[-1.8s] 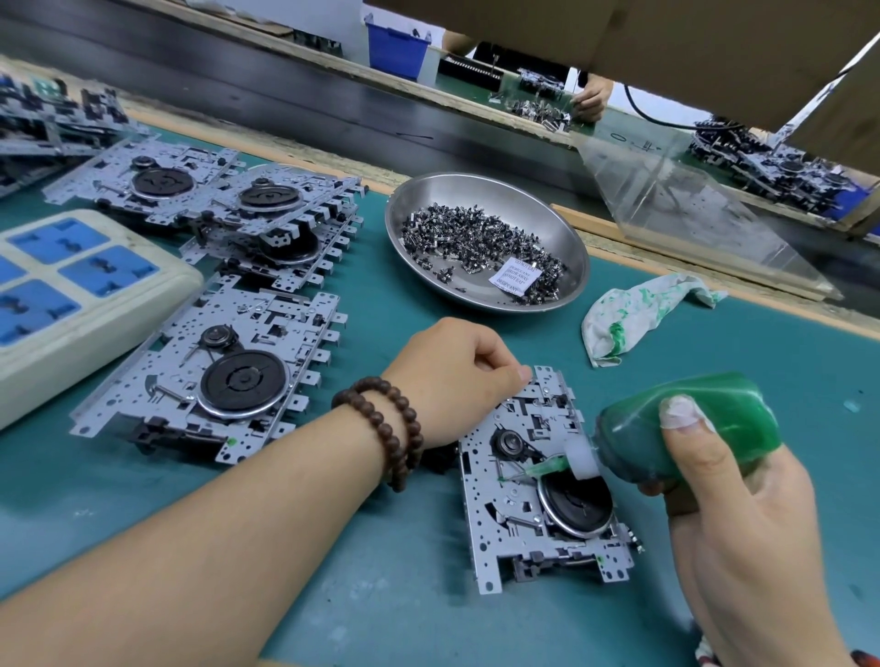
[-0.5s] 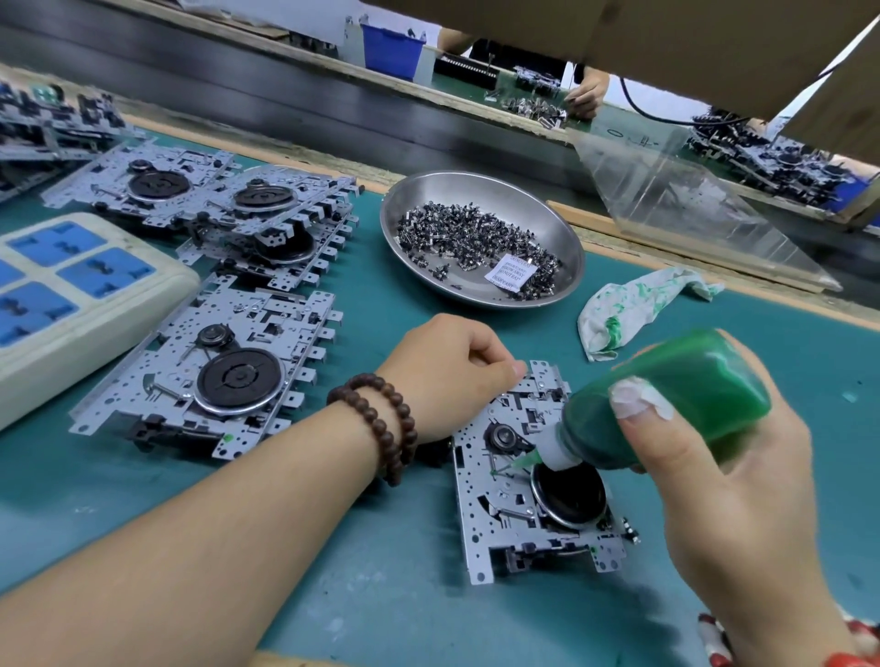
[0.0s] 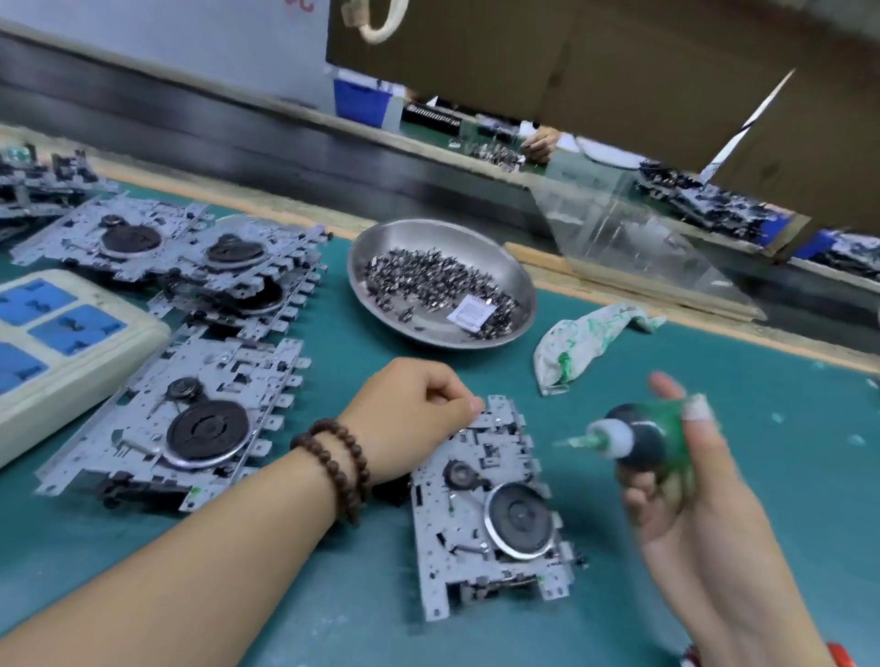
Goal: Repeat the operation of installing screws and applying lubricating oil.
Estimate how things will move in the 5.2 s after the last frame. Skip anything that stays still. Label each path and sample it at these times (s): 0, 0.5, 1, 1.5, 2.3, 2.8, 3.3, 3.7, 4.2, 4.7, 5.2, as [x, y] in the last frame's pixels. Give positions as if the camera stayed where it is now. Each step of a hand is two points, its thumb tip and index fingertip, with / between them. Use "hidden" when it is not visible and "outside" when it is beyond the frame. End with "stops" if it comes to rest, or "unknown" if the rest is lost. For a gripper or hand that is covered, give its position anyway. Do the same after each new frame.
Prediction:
green oil squeeze bottle: [652, 437] [636, 453] [617, 456] [617, 456] [617, 456] [617, 456] [604, 458] [570, 426] [579, 388] [587, 386] [598, 388]
metal cassette mechanism with black flywheel: [485, 506] [449, 454] [517, 310] [635, 277] [588, 231] [576, 195] stops
metal cassette mechanism with black flywheel: [186, 417] [186, 417] [186, 417] [186, 417] [186, 417] [186, 417] [186, 417] [186, 417] [222, 421] [223, 418] [238, 423]
left hand: [485, 396]/[473, 415] [470, 366]/[472, 384] [573, 198]/[576, 223] [669, 175]/[626, 169] [588, 226]/[560, 202] [542, 241]/[550, 200] [316, 463]/[359, 309] [183, 562]/[309, 346] [205, 534]/[319, 343] [218, 514]/[324, 358] [259, 514]/[336, 361]
right hand: [690, 408]/[628, 378] [599, 464]/[594, 428] [692, 405]/[717, 356] [718, 279]/[689, 278] [622, 230]/[618, 244] [686, 382]/[675, 361] [567, 497]/[588, 448] [540, 450]/[548, 437] [531, 404]/[569, 402] [544, 395]/[570, 382] [555, 386]/[604, 367]

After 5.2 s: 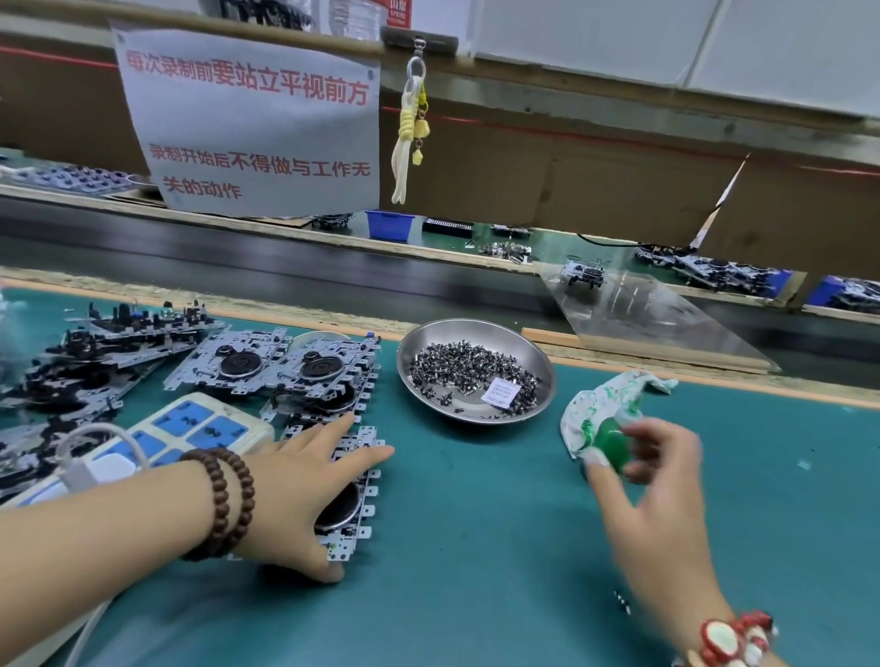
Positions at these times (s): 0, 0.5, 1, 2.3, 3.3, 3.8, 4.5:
metal cassette mechanism with black flywheel: [323, 498] [476, 553] [508, 537] [495, 536] [496, 546] stops
left hand: [351, 571]/[399, 439] [497, 617]/[535, 473] [550, 606]/[550, 451] [522, 465]/[528, 462] [525, 464]/[525, 468] [523, 462]/[522, 469] [517, 461]/[520, 465]
right hand: [578, 446]/[613, 426] [459, 404]/[449, 395] [469, 388]/[472, 390] [528, 468]/[526, 463] [521, 464]/[517, 459] [521, 471]/[518, 456] [519, 472]/[522, 477]

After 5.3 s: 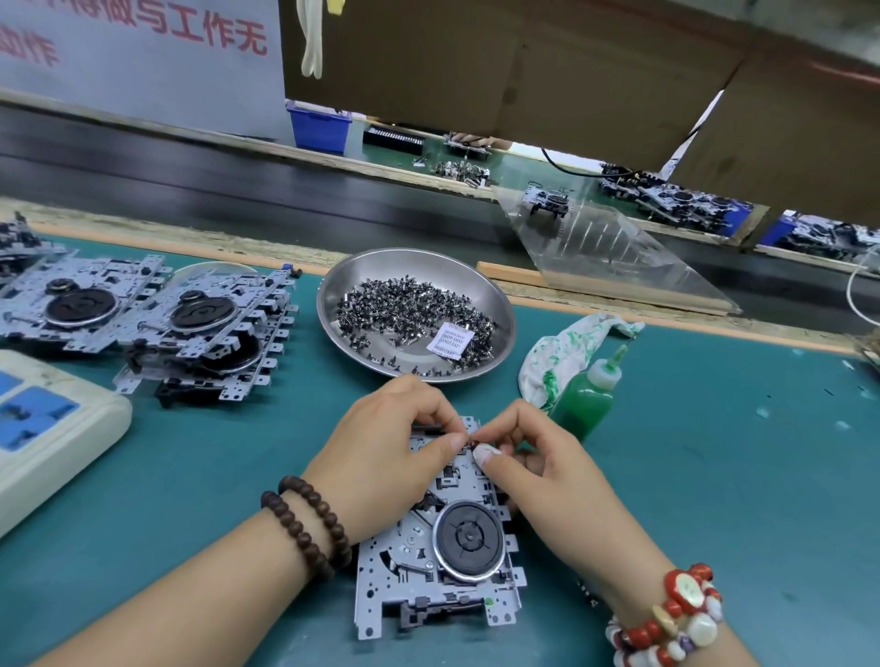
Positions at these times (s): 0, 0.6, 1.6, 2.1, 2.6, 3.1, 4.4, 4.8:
right hand: [469, 451]/[470, 450] [468, 450]/[474, 444] [465, 449]/[465, 442] [466, 450]/[467, 442] [467, 449]/[467, 441] [468, 453]/[469, 423] [469, 448]/[463, 440] [466, 449]/[461, 433]

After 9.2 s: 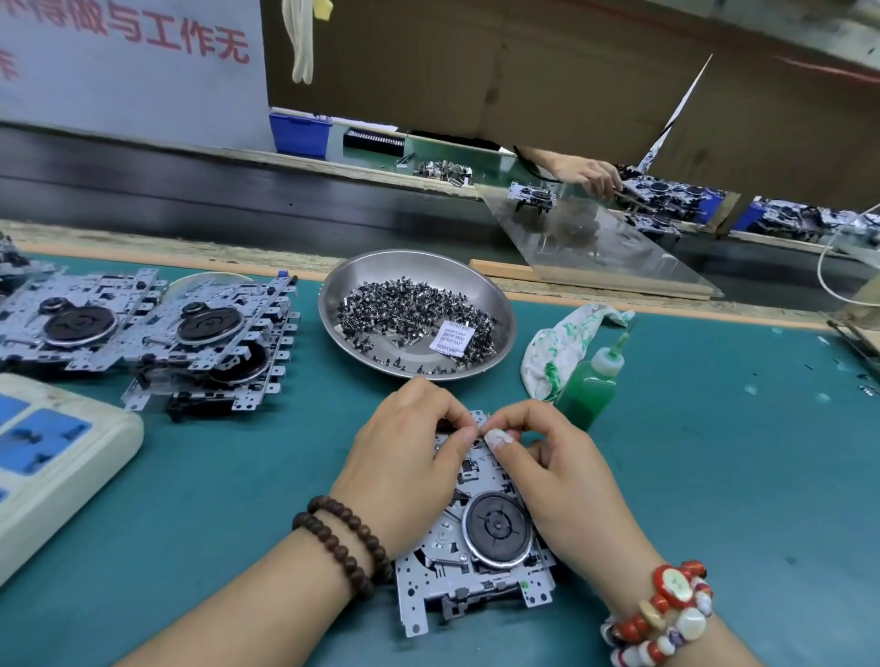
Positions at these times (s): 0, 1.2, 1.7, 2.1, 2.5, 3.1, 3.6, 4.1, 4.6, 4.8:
green oil squeeze bottle: [588, 392] [588, 392] [588, 392] [588, 392] [588, 392] [588, 392] [588, 392] [588, 392] [584, 393] [610, 384]
left hand: [477, 420]/[477, 427] [479, 428]/[484, 437] [479, 430]/[486, 440] [484, 434]/[503, 441] [486, 437]/[503, 443] [484, 438]/[501, 443] [499, 448]/[499, 449] [504, 446]/[502, 448] [450, 426]/[456, 440] [450, 430]/[453, 445]
right hand: [483, 433]/[478, 440] [479, 440]/[479, 431] [482, 443]/[477, 428] [486, 445]/[480, 428] [489, 443]/[482, 427] [489, 441]/[479, 424] [488, 440]/[487, 425] [522, 450]/[520, 422] [559, 413]/[574, 380] [576, 396]/[592, 384]

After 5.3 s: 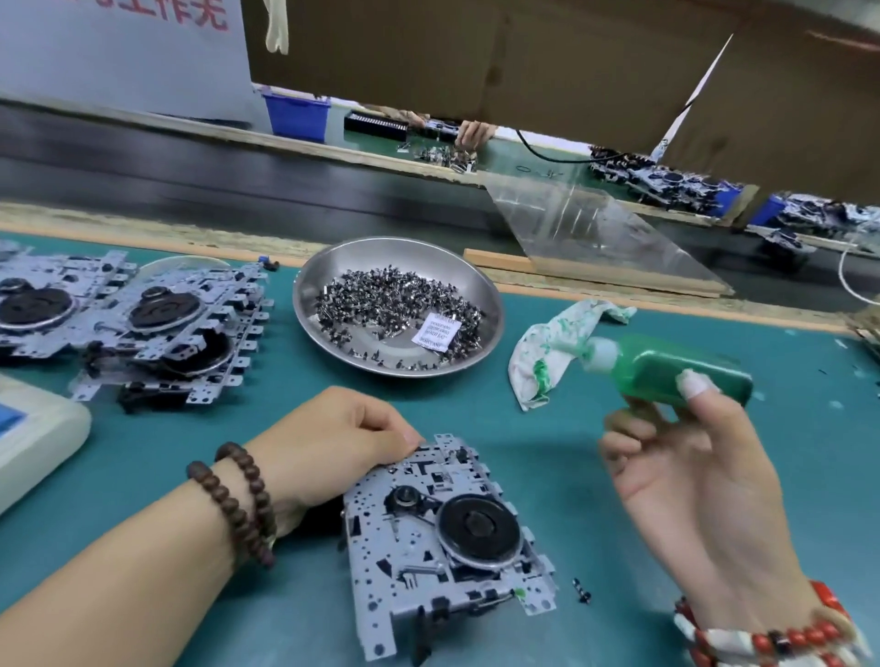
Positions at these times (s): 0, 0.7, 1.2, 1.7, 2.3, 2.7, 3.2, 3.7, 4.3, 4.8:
green oil squeeze bottle: [670, 373] [594, 416] [585, 418] [580, 421] [584, 421] [594, 421] stops
right hand: [678, 385]/[668, 370] [597, 408]/[559, 402] [583, 410]/[547, 404] [580, 411]/[547, 411] [563, 405]/[555, 412] [575, 417]/[552, 413] [570, 414]/[549, 411] stops

